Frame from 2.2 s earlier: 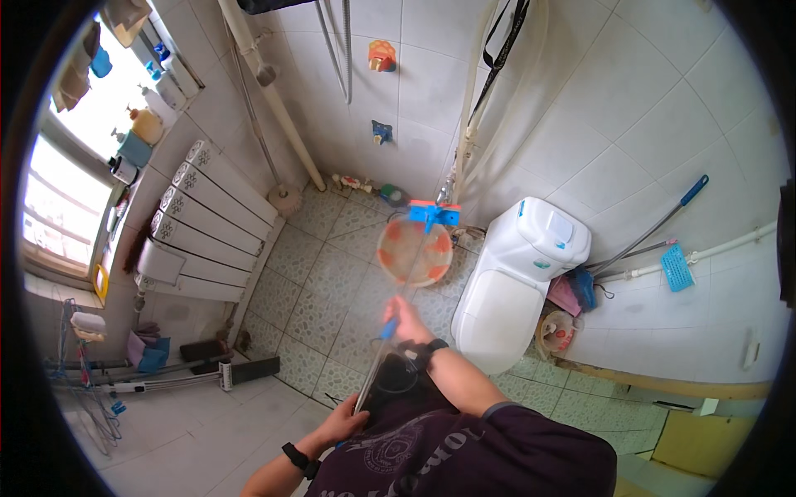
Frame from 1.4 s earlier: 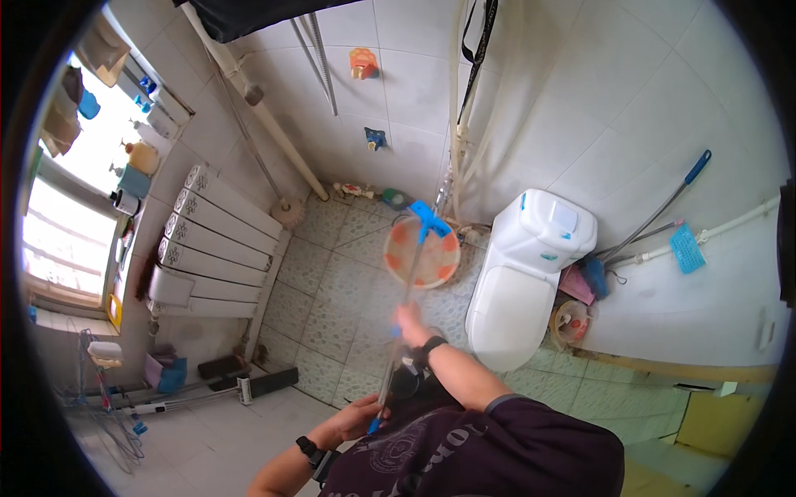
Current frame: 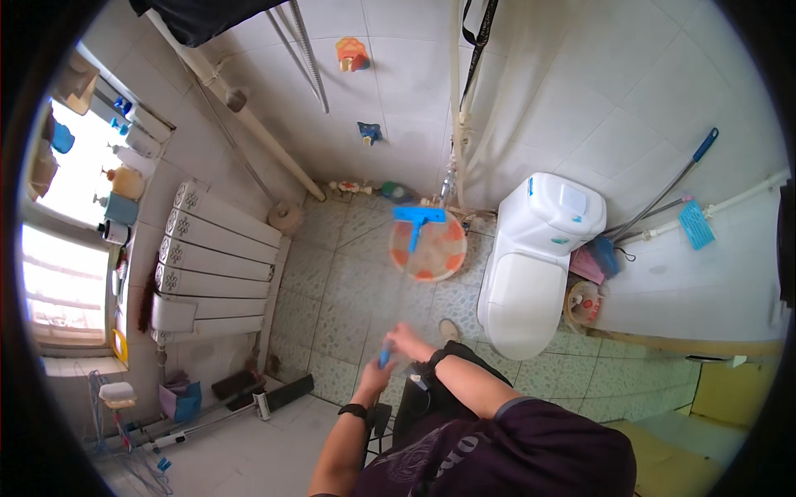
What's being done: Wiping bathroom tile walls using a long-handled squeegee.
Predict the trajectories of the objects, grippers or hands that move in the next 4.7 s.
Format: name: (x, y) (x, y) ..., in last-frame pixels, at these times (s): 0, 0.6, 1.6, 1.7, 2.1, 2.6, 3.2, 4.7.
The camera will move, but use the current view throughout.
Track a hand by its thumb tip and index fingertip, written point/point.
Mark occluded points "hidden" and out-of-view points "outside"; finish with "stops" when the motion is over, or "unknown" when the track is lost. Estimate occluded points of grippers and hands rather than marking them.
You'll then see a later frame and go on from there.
long-handled blue and orange squeegee: (400, 298) (410, 290) (429, 277) (435, 277) (420, 281) (412, 278) (433, 281) (416, 273)
left hand: (393, 363)/(387, 366) (381, 395)/(369, 399) (403, 372)/(393, 374) (405, 370)/(395, 371) (404, 380)/(395, 383) (404, 376)/(394, 383) (408, 373)/(398, 375) (399, 371)/(389, 377)
right hand: (388, 332)/(389, 331) (463, 224)/(455, 233) (463, 221)/(466, 224) (473, 223)/(475, 226) (453, 222)/(454, 225) (444, 217)/(444, 219) (476, 226)/(475, 228) (451, 215)/(451, 217)

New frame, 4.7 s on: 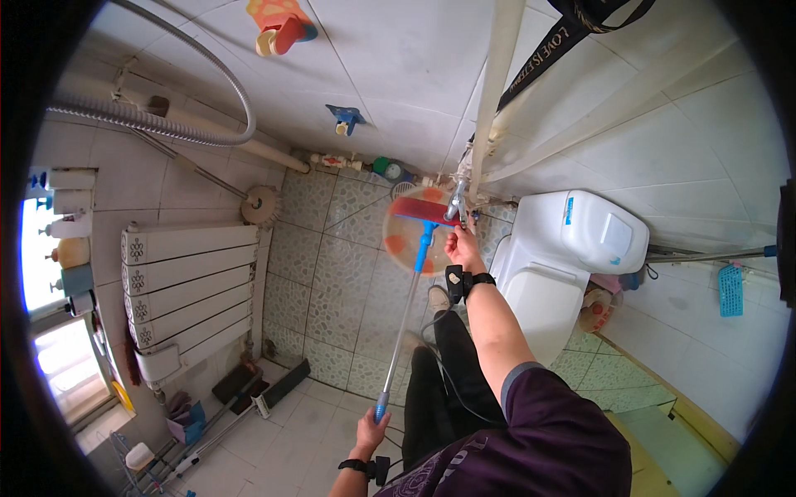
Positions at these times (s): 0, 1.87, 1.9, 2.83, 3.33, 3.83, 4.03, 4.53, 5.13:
long-handled blue and orange squeegee: (408, 307) (418, 319) (418, 320) (355, 368) (350, 417) (374, 446) (371, 462) outside outside
left hand: (388, 414)/(378, 418) (393, 423)/(384, 417) (393, 423)/(383, 417) (383, 425)/(379, 420) (382, 469)/(372, 464) (487, 483)/(484, 480) (490, 484)/(488, 481) (481, 454)/(485, 447) (366, 471)/(376, 464)
right hand: (456, 225)/(456, 228) (481, 233)/(482, 239) (482, 233)/(485, 239) (378, 314)/(382, 322) (330, 371)/(336, 378) (340, 414)/(349, 417) (347, 438)/(353, 440) outside outside

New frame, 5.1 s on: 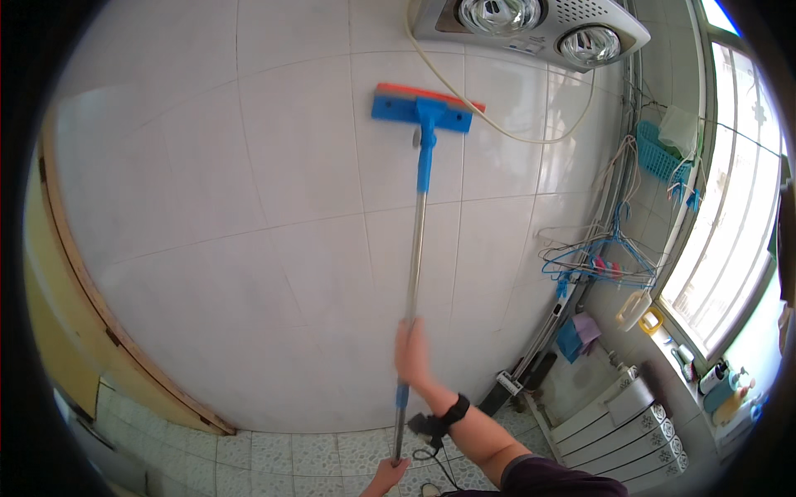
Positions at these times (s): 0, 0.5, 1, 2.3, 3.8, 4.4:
long-handled blue and orange squeegee: (415, 276) (419, 328) (438, 315) (530, 244) (502, 295) (444, 339)
left hand: (407, 461)/(401, 470) (406, 485)/(400, 494) (407, 485)/(399, 495) (483, 426)/(475, 430) (415, 457)/(405, 462) outside
right hand: (403, 326)/(407, 329) (411, 368)/(415, 370) (424, 356)/(427, 361) (522, 251)/(524, 258) (485, 321)/(482, 326) (428, 372)/(428, 377)

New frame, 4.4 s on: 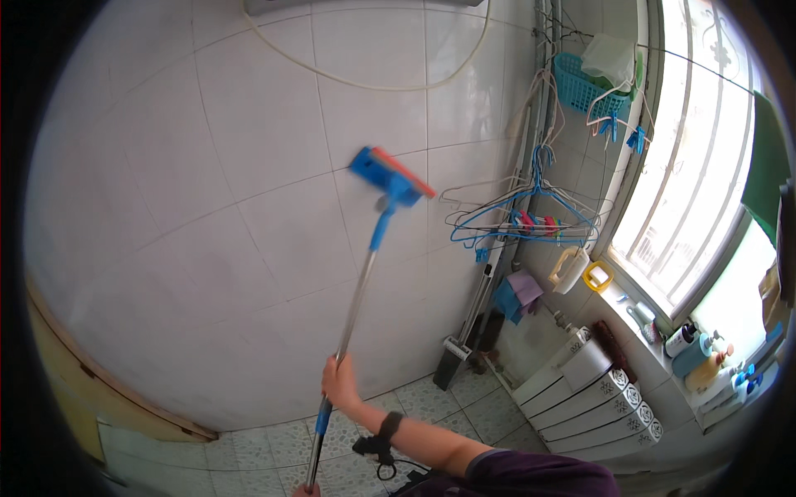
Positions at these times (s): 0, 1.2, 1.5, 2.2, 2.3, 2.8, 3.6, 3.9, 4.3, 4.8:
long-handled blue and orange squeegee: (352, 319) (239, 306) (177, 220) (202, 263) (195, 251) (189, 280) (223, 342) (171, 327) (194, 322) (191, 306)
left hand: (317, 488)/(313, 492) (343, 475)/(344, 483) (305, 425)/(310, 432) (308, 462)/(308, 469) (306, 459)/(306, 466) (308, 482)/(312, 490) outside (277, 493)/outside (273, 491)/outside (276, 490)/outside
right hand: (328, 359)/(331, 364) (231, 361)/(239, 357) (158, 226)/(171, 226) (185, 281)/(194, 280) (177, 268)/(187, 269) (171, 295)/(179, 298) (197, 355)/(204, 363) (143, 274)/(154, 280) (261, 276)/(233, 266) (322, 308)/(292, 294)

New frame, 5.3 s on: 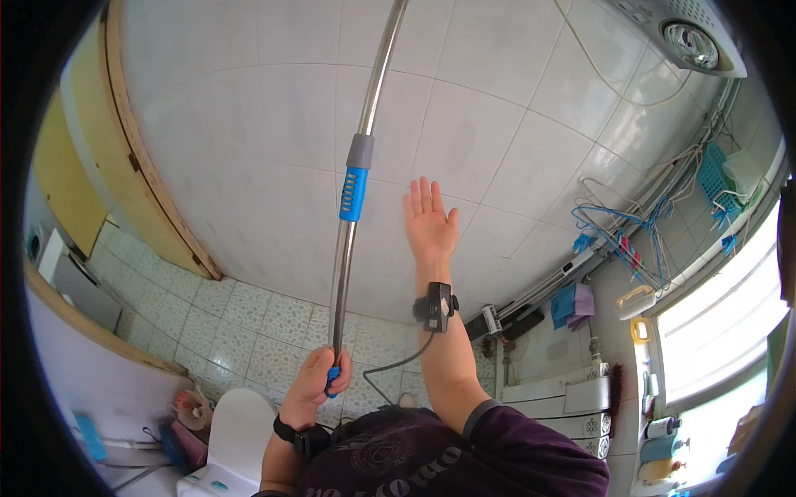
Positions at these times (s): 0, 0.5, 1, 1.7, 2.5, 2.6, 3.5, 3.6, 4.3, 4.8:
long-handled blue and orange squeegee: (364, 132) (381, 133) (411, 92) (397, 187) (325, 268) (326, 270) (317, 273) (306, 258) (253, 272) (259, 270)
left hand: (324, 348)/(340, 376) (344, 336)/(357, 361) (383, 302)/(389, 326) (345, 366)/(343, 368) (304, 423)/(299, 421) (304, 429)/(300, 425) (296, 434)/(289, 429) (299, 424)/(294, 426) (251, 406)/(254, 413) (227, 408)/(230, 404)
right hand: (455, 207)/(434, 182) (438, 173)/(408, 156) (396, 121)/(399, 131) (352, 249)/(365, 243) (298, 313)/(309, 326) (299, 319)/(310, 331) (281, 321)/(296, 336) (274, 310)/(286, 322) (243, 267)/(250, 280) (248, 259)/(252, 270)

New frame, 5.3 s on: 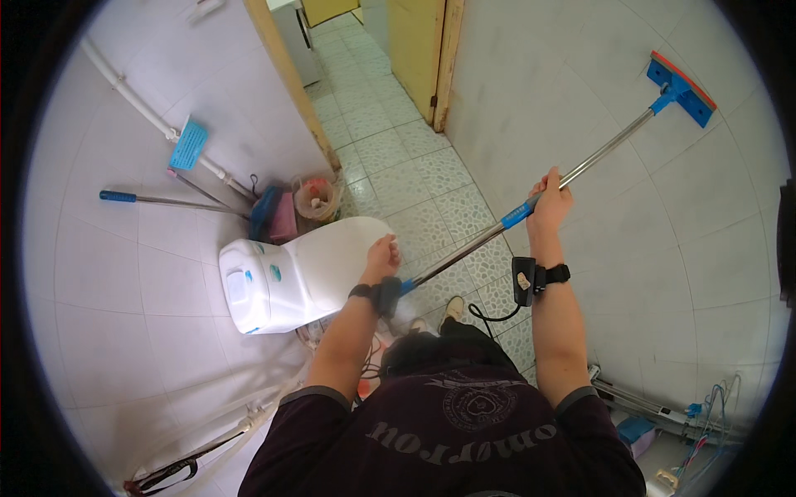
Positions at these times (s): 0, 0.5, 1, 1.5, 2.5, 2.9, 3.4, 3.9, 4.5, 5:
long-handled blue and orange squeegee: (553, 189) (556, 190) (560, 188) (561, 189) (564, 182) (556, 185) (554, 183) (554, 180) (620, 182) (743, 92)
left hand: (390, 236)/(393, 237) (389, 224)/(393, 225) (403, 223)/(405, 230) (401, 220)/(401, 225) (484, 254)/(479, 259) (491, 260)/(480, 263) (488, 261)/(477, 263) (490, 259)/(482, 262) (479, 284)/(470, 280) (575, 214)/(569, 222)
right hand: (554, 170)/(549, 181) (555, 172)/(548, 185) (554, 176)/(548, 187) (553, 175)/(547, 185) (560, 187)/(549, 193) (591, 245)/(587, 253) (594, 240)/(593, 250) (604, 237)/(601, 246) (603, 186)/(592, 191) (746, 81)/(736, 82)

